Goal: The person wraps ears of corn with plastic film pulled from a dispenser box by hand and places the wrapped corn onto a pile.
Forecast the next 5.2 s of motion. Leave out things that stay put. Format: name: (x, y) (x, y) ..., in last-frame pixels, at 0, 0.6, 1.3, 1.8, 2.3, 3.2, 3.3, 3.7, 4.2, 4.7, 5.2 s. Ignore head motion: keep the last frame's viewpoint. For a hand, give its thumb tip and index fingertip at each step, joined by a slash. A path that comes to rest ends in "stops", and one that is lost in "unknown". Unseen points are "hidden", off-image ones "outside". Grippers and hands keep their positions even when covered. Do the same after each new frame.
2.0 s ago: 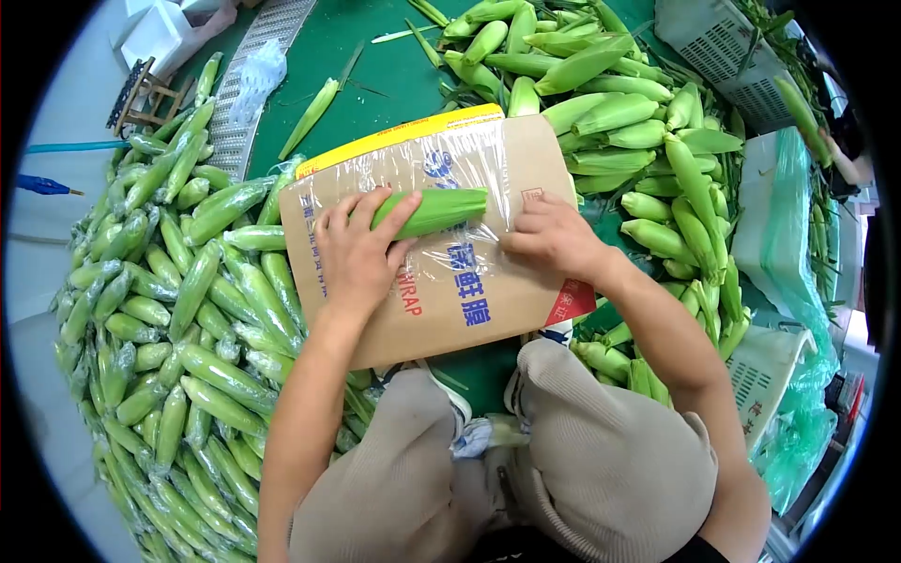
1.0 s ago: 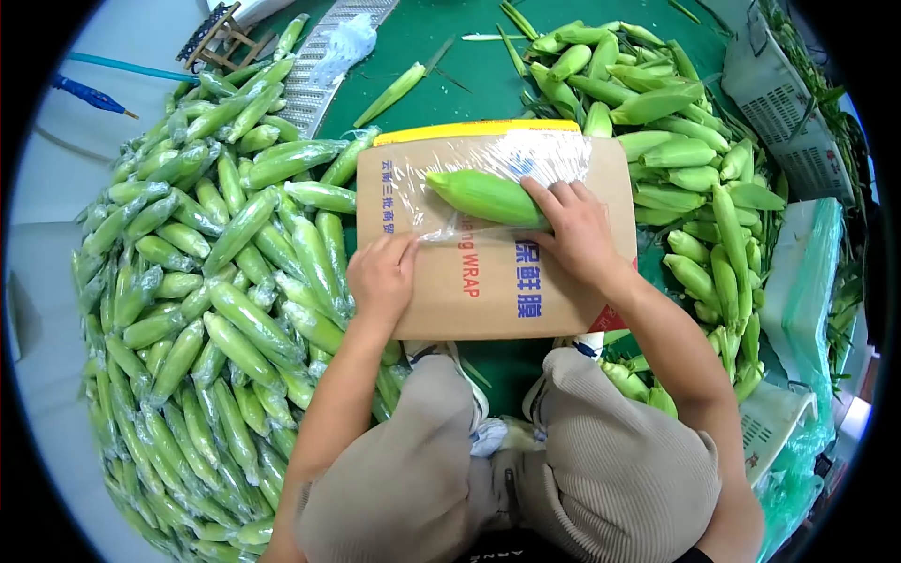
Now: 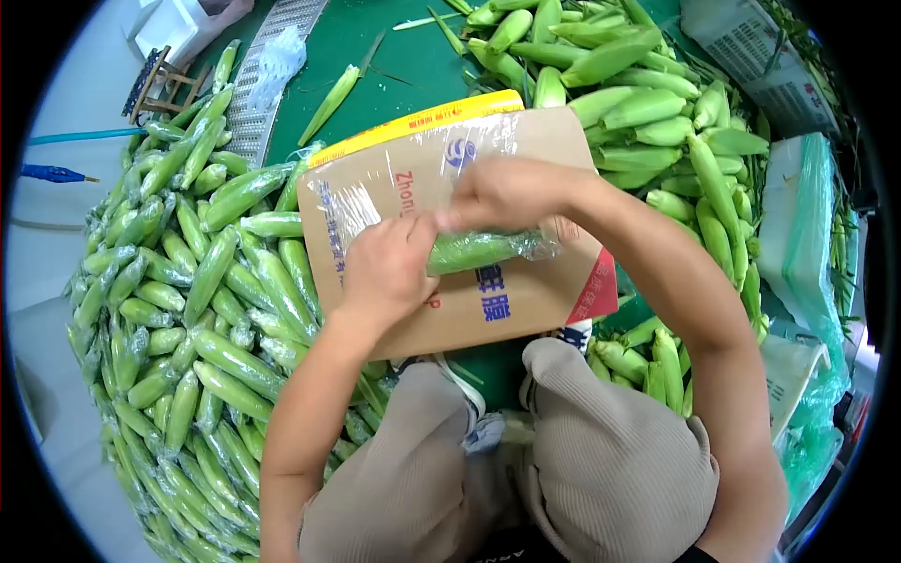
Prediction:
green ear of corn: (458, 253) (480, 416) (309, 204) hidden hidden hidden hidden hidden hidden hidden hidden
green ear of corn: (712, 180) (712, 180) (712, 180) (712, 180) (715, 155) (438, 218) (431, 219) (425, 207) (384, 196) (461, 260) (488, 411)
clear plastic cling film: (415, 190) (441, 192) (447, 203) (447, 203) (447, 203) (467, 179) (433, 170) (410, 241) (422, 152) (424, 212) (422, 207)
left hand: (427, 257)/(436, 212) (458, 448)/(480, 415) (346, 274)/(334, 240) (187, 278)/(184, 259) (432, 312)/(426, 263) (403, 251)/(400, 201) (412, 251)/(406, 196) (343, 280)/(339, 270) (342, 147)/(310, 119) (426, 287)/(433, 239) (448, 444)/(482, 397)
right hand: (461, 248)/(464, 216) (435, 293)/(404, 241) (387, 275)/(397, 199) (683, 234)/(691, 202) (717, 196)/(735, 180) (551, 204)/(541, 186) (465, 229)/(470, 189) (478, 239)/(454, 183) (433, 253)/(413, 171) (404, 199)/(381, 163) (483, 399)/(454, 343)

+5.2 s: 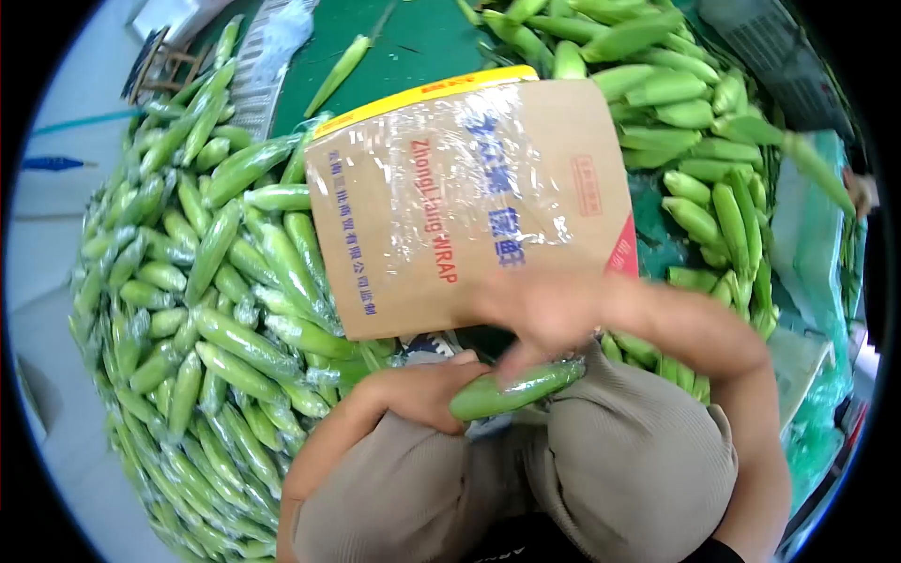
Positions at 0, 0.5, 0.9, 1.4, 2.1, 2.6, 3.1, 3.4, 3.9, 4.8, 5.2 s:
green ear of corn: (504, 391) (316, 271) hidden hidden hidden hidden hidden hidden hidden hidden hidden
green ear of corn: hidden hidden hidden hidden (445, 178) (429, 187) (421, 167) (430, 258) (408, 131) (475, 384) (368, 269)
clear plastic cling film: (443, 183) (443, 183) (443, 183) (443, 183) (447, 136) (428, 140) (419, 203) (430, 169) (458, 97) (444, 180) (444, 180)
left hand: (463, 426)/(498, 377) (371, 281)/(344, 237) (77, 334)/(80, 326) (472, 277)/(468, 230) (410, 220)/(398, 166) (407, 226)/(404, 170) (362, 233)/(355, 229) (378, 291)/(372, 272) (427, 154)/(433, 108) (444, 416)/(479, 353) (417, 316)/(395, 254)
right hand: (503, 380)/(472, 320) (400, 350)/(375, 245) (669, 182)/(680, 155) (686, 216)/(703, 212) (554, 213)/(528, 138) (502, 186)/(506, 143) (485, 204)/(471, 145) (495, 279)/(466, 223) (441, 171)/(445, 114) (537, 416)/(516, 366) (446, 373)/(421, 295)

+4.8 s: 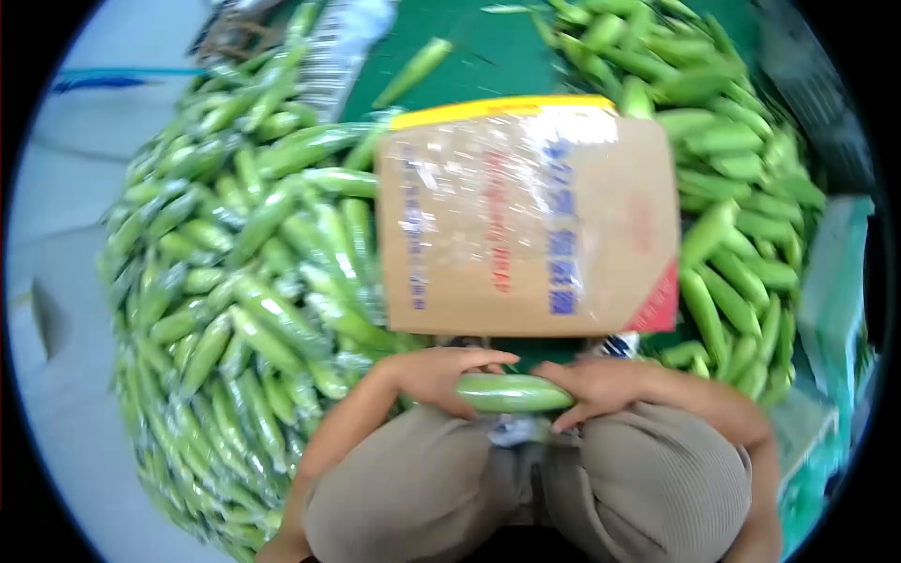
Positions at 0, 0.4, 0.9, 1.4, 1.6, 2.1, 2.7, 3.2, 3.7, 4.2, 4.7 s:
green ear of corn: (507, 393) (431, 265) hidden hidden hidden hidden hidden hidden hidden hidden hidden
green ear of corn: (708, 234) (708, 234) (708, 234) (731, 237) (612, 161) (525, 213) (499, 188) (505, 280) (475, 178) (517, 410) (519, 385)
clear plastic cling film: (500, 197) (500, 197) (500, 197) (500, 197) (500, 197) (531, 169) (486, 225) (515, 189) (513, 130) (518, 203) (521, 195)
left hand: (472, 418)/(516, 364) (475, 317)/(462, 256) (147, 218)/(146, 211) (507, 308)/(512, 264) (480, 258)/(462, 229) (483, 241)/(496, 181) (438, 268)/(416, 231) (490, 298)/(478, 265) (496, 195)/(511, 149) (505, 433)/(519, 408) (484, 398)/(510, 363)
right hand: (559, 433)/(547, 383) (484, 377)/(473, 299) (701, 242)/(709, 229) (705, 244)/(731, 255) (637, 224)/(654, 155) (605, 282)/(595, 259) (551, 225)/(551, 175) (544, 304)/(536, 242) (510, 215)/(517, 165) (492, 217)/(468, 177) (560, 420)/(552, 394)

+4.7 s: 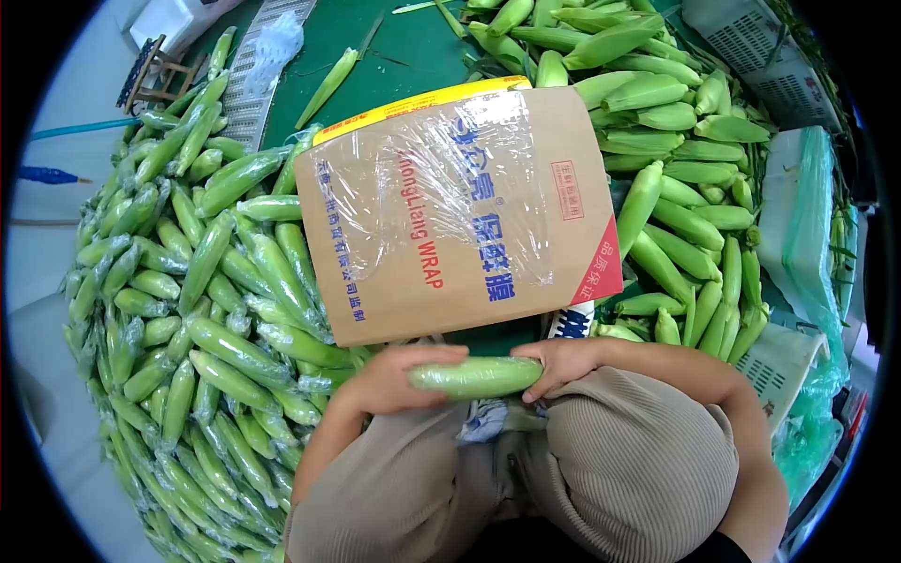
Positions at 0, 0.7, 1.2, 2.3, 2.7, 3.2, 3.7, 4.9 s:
green ear of corn: (638, 205) (638, 205) (668, 172) (411, 186) (442, 199) (429, 241) (429, 239) (465, 272)
clear plastic cling film: (436, 190) (436, 190) (436, 190) (428, 142) (423, 172) (455, 153) (458, 153) (427, 186)
left hand: (441, 396)/(460, 357) (65, 301)/(66, 287) (431, 275)/(425, 242) (394, 245)/(348, 180) (316, 261)/(310, 248) (413, 251)/(384, 212) (414, 251)/(381, 216) (437, 295)/(437, 260)
right hand: (527, 404)/(514, 379) (629, 183)/(650, 160) (638, 204)/(664, 175) (460, 205)/(462, 157) (507, 207)/(502, 183) (465, 278)/(459, 216) (465, 278)/(453, 207) (413, 217)/(380, 174)

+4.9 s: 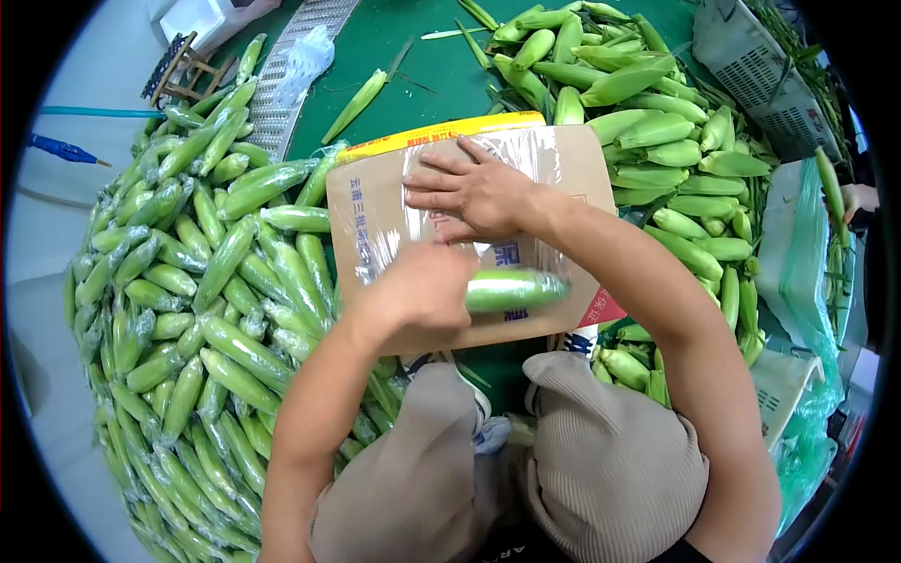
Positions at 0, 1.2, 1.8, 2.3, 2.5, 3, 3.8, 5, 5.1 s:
green ear of corn: hidden hidden (678, 179) (450, 197) (463, 195) (461, 195) (430, 184) (466, 242) (473, 248)
clear plastic cling film: (458, 211) (456, 202) (456, 202) (456, 202) (479, 227) (469, 231) (424, 223) (437, 194) (448, 189)
left hand: (458, 311)/(460, 279) (120, 253)/(122, 237) (447, 303)/(438, 257) (438, 226)/(432, 171) (436, 220)/(436, 171) (433, 220)/(439, 171) (386, 263)/(374, 242) (455, 266)/(467, 220) (459, 279)/(471, 231)
right hand: (440, 238)/(411, 196) (530, 302)/(519, 250) (679, 217)/(694, 187) (474, 221)/(455, 165) (563, 280)/(536, 253) (540, 272)/(531, 249) (490, 213)/(477, 164) (443, 168)/(424, 136) (441, 204)/(417, 161)

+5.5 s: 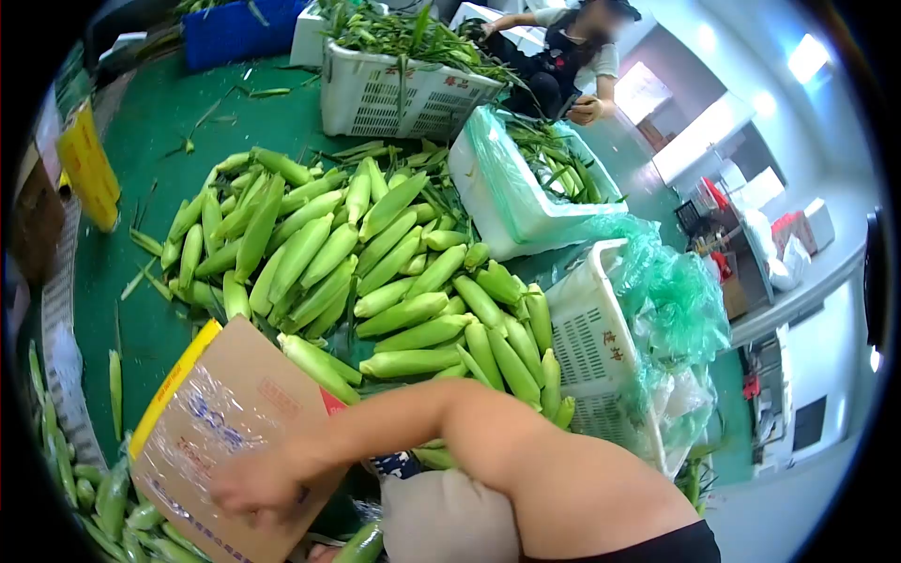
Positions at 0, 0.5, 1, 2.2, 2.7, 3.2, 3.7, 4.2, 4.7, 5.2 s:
green ear of corn: (358, 546) (187, 514) hidden hidden hidden hidden hidden hidden hidden hidden
green ear of corn: hidden hidden hidden (194, 451) (197, 444) (184, 450) (228, 497) (172, 463) (339, 548) (345, 557)
clear plastic cling film: (204, 429) (225, 416) (225, 416) (225, 416) (250, 415) (222, 462) (197, 428) (176, 406) (212, 440) (220, 459)
left hand: outside/(354, 553) (231, 526)/(213, 511) unknown
right hand: (274, 537)/(237, 514) (274, 556)/(236, 533) (337, 350)/(328, 335) (215, 456)/(174, 438) (248, 399)/(234, 396) (227, 443)/(182, 423) (242, 498)/(195, 465) (193, 472)/(183, 437) (224, 490)/(188, 472) (384, 547)/(348, 535)

